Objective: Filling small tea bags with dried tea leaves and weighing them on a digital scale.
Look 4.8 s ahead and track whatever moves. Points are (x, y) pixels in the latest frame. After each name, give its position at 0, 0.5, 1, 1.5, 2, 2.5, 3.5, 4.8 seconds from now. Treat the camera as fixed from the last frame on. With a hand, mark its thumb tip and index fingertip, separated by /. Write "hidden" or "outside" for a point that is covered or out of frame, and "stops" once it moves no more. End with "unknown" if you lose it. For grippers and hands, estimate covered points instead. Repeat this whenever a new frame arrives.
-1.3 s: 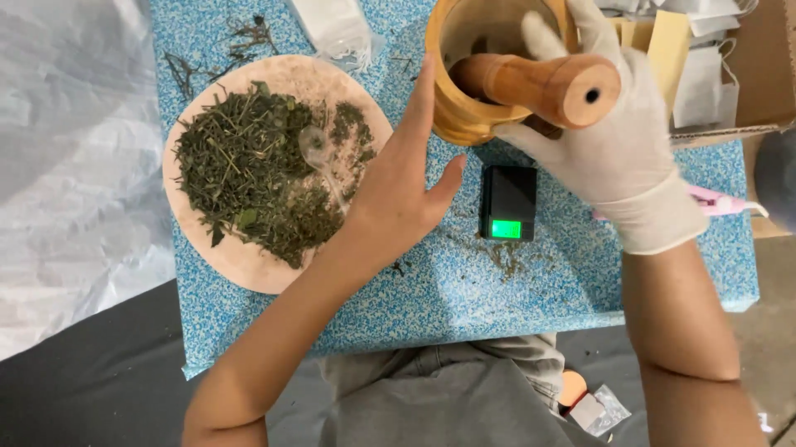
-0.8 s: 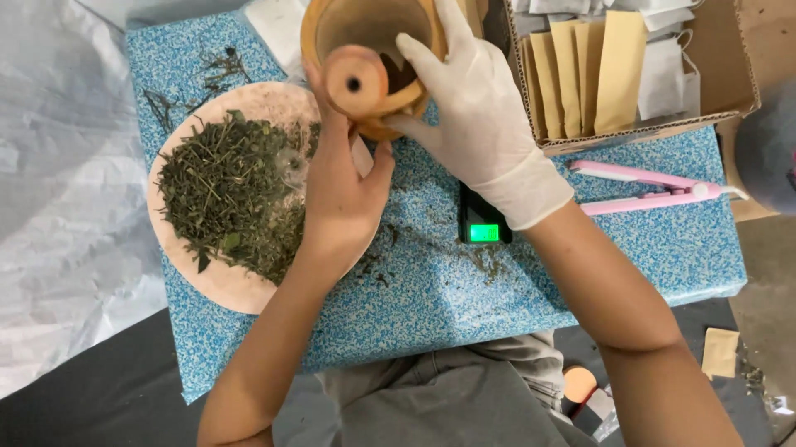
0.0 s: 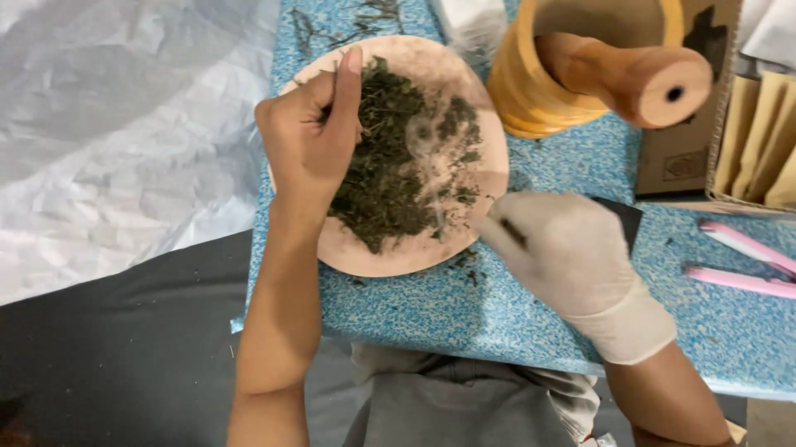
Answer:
clear plastic pack of empty tea bags: (470, 25) (417, 33) (358, 42) (365, 77) (373, 84) (355, 91) (369, 94) (433, 2)
left hand: (357, 77)/(346, 137) (359, 75)/(355, 38) (386, 73)/outside (411, 89)/(348, 18) (413, 92)/(348, 44) (407, 98)/(341, 40) (422, 106)/(343, 26) outside
right hand: (474, 221)/(518, 242) (457, 37)/(466, 24) outside/(360, 8) (389, 50)/(391, 16) (421, 68)/(396, 47) (378, 95)/(375, 69) (407, 78)/(411, 74) (688, 119)/(685, 101)

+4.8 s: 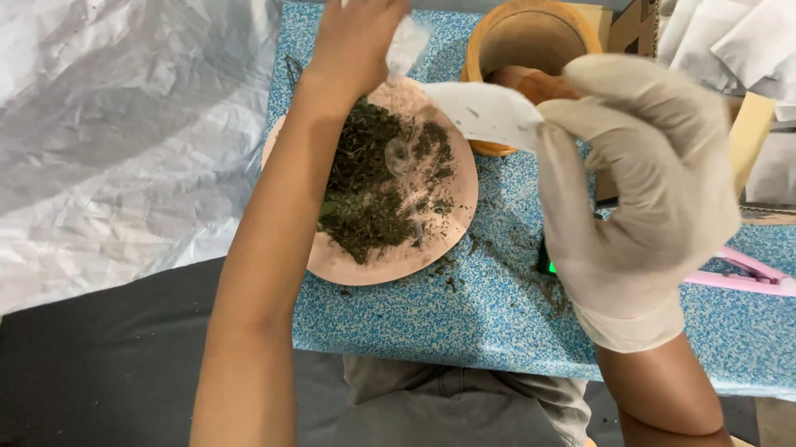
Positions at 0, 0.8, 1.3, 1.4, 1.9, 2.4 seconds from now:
clear plastic pack of empty tea bags: (403, 45) (382, 39) stops
small white tea bag: (485, 114) (463, 222) (457, 223) (453, 222) (457, 221) (448, 237)
left hand: (364, 41)/(411, 4) (479, 236)/(489, 220) (478, 224)/(472, 224) (478, 225)/(468, 220) (469, 232)/(472, 216) (468, 254)/(487, 215)
right hand: (560, 114)/(558, 101) (486, 232)/(490, 222) (477, 233)/(486, 209) (474, 229)/(474, 211) (479, 225)/(472, 223) (457, 250)/(465, 239)

